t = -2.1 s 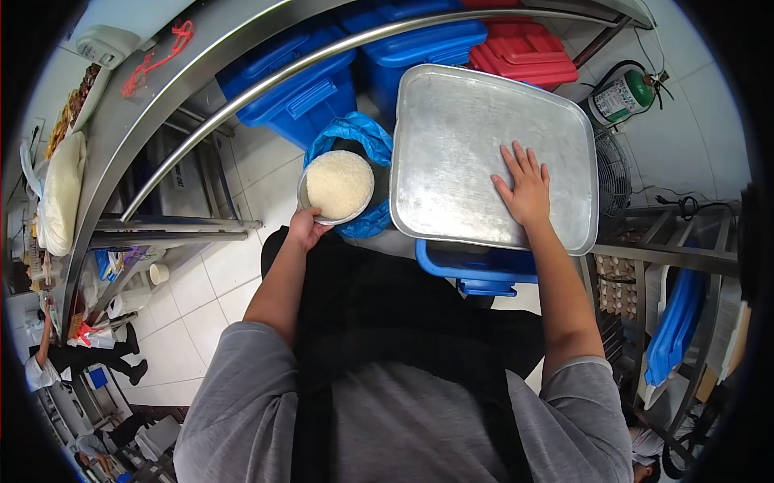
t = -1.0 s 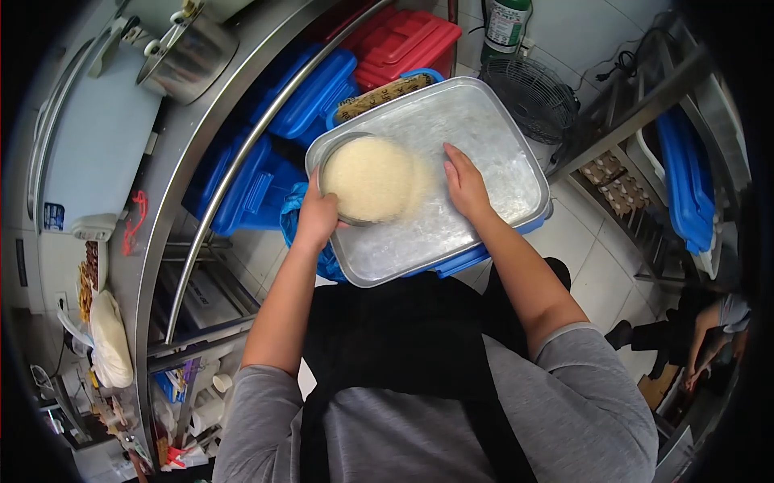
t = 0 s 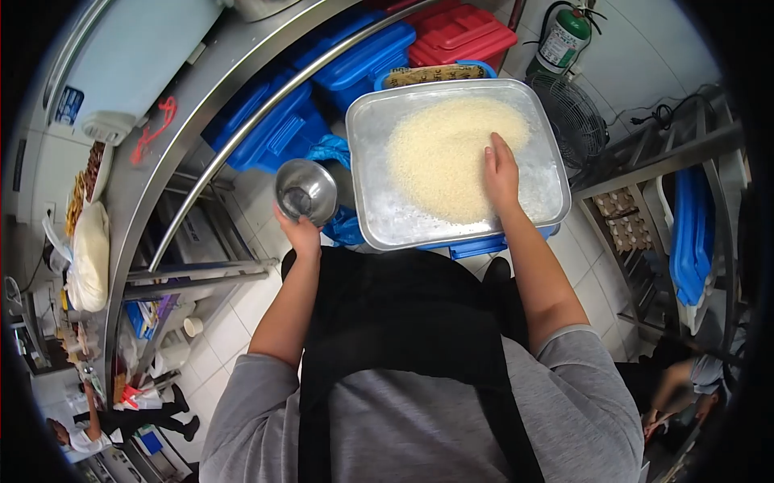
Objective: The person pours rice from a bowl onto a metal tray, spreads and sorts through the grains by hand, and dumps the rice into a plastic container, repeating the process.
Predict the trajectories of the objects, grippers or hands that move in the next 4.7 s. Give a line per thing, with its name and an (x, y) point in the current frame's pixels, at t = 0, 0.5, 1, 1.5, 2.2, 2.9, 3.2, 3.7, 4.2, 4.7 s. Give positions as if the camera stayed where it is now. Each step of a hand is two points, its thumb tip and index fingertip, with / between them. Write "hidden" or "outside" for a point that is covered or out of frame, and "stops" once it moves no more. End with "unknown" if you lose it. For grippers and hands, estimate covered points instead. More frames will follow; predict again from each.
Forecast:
small steel bowl: (306, 192) (347, 191) stops
left hand: (303, 216)/(278, 197) (239, 141)/(231, 118) (327, 179)/(313, 157) (361, 200)/(340, 177) (366, 218)/(349, 194) stops
right hand: (489, 148)/(494, 134) (435, 176)/(434, 144) (411, 169)/(418, 137) (399, 140)/(413, 112) (384, 205)/(381, 174) (414, 194)/(410, 163) (383, 223)/(373, 194) (477, 179)/(481, 150) (419, 183)/(416, 154) (423, 152)/(423, 124)

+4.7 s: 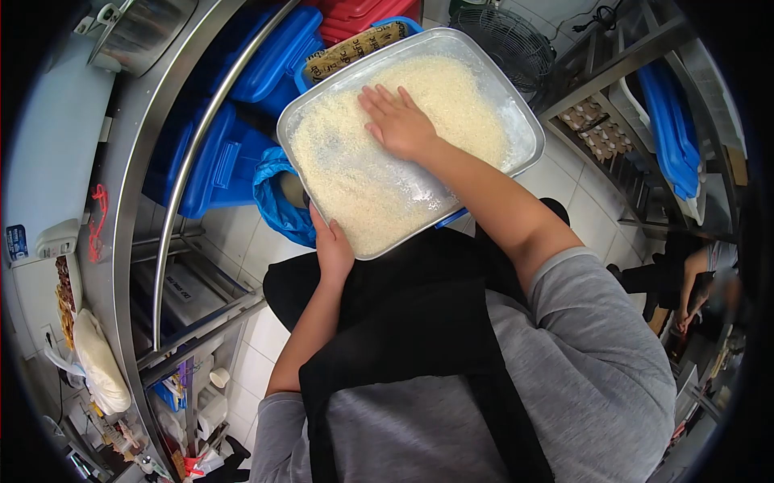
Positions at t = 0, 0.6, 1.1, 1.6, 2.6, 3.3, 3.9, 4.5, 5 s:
left hand: (332, 222)/(312, 198) (332, 220)/(310, 198) (332, 221)/(310, 198) (332, 220)/(310, 196) (89, 441)/(46, 356) (133, 452)/(80, 389) (146, 418)/(84, 354) (365, 238)/(337, 206) (366, 236)/(340, 205)
right hand: (367, 131)/(356, 102) (370, 111)/(362, 86) (334, 130)/(325, 105) (327, 140)/(321, 114) unknown

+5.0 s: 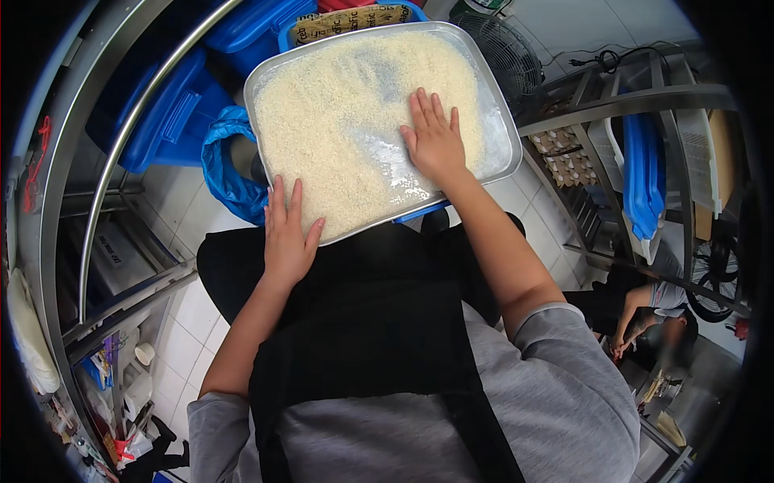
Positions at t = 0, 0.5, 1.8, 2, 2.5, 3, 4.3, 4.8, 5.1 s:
right hand: (403, 128)/(412, 95) (372, 132)/(377, 99) (420, 102)/(427, 73) (359, 123)/(359, 90) unknown

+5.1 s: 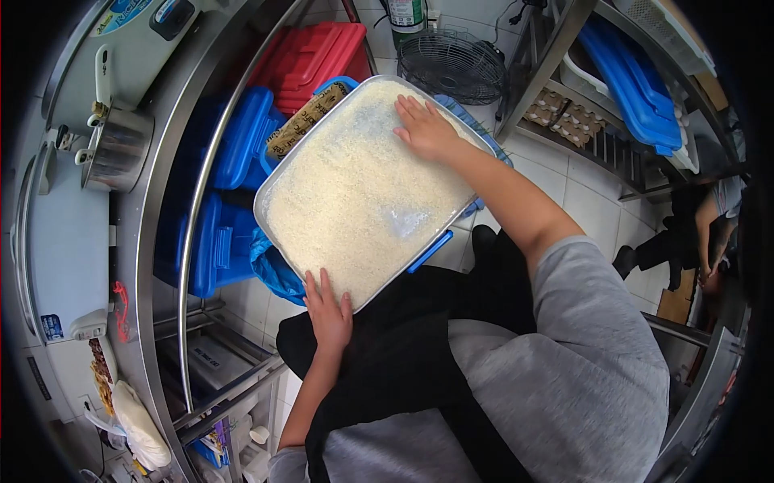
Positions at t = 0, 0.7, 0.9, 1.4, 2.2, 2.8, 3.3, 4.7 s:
small steel bowl: hidden hidden hidden hidden hidden (306, 298) (306, 298) (304, 260)
rectangular metal tray: (371, 193) (373, 192) (367, 193) (333, 237) (298, 230) (348, 115) (342, 122) (368, 157)
right hand: (396, 130)/(399, 102) (369, 153)/(365, 129) (453, 146)/(451, 125) (429, 182)/(432, 168) (385, 270)/(372, 233) (383, 202)/(385, 193) (384, 217)/(361, 186) (418, 218)/(406, 175)

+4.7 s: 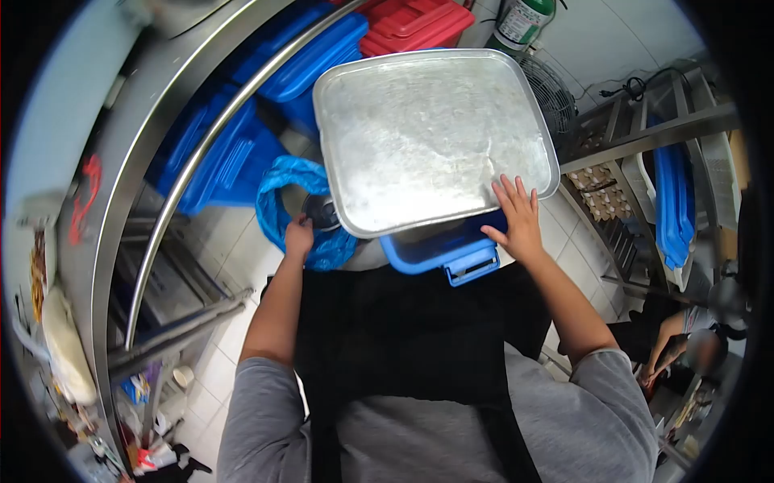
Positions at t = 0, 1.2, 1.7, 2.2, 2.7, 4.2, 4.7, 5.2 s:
small steel bowl: (321, 213) hidden hidden (324, 230) (319, 238) (293, 256) (279, 224) (369, 144)
rectangular metal tray: (433, 139) (418, 148) (415, 149) (421, 139) (423, 139) (435, 137) (449, 145) (457, 159)
left hand: (309, 218)/(303, 214) (332, 232)/(330, 230) (331, 232)/(330, 224) (310, 236)/(301, 224) (304, 253)/(294, 239) (280, 275)/(267, 260) (257, 257)/(245, 228) (320, 159)/(329, 115)
right hand: (482, 227)/(494, 183) (479, 219)/(490, 203) (480, 217)/(491, 201) (480, 215)/(488, 198) (483, 213)/(488, 197) (484, 214)/(489, 199) (484, 221)/(494, 213) (481, 234)/(492, 225)

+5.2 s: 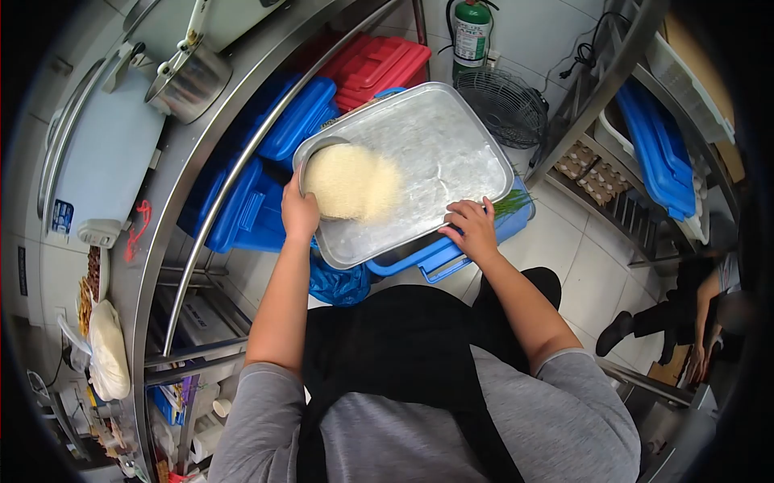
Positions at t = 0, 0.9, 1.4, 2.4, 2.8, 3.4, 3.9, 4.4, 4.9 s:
small steel bowl: (331, 178) (278, 278) (321, 237) hidden hidden hidden hidden hidden hidden
rectangular metal tray: (403, 173) (393, 176) (383, 175) (385, 177) (390, 179) (387, 171) (392, 184) stops
blue plastic rice bag: (337, 278) (337, 278) (337, 278) (310, 236) (301, 236) stops
left hand: (300, 195)/(299, 162) (278, 303)/(257, 290) (319, 250)/(306, 247) (327, 263)/(324, 266) (318, 233)/(317, 227) (322, 236)/(319, 229) (325, 251)/(318, 239) stops
right hand: (441, 231)/(449, 221) (439, 231)/(445, 221) (440, 230)/(444, 221) (441, 230)/(444, 222) (435, 234)/(443, 230) (435, 224)/(444, 222) (443, 242)/(451, 238) stops

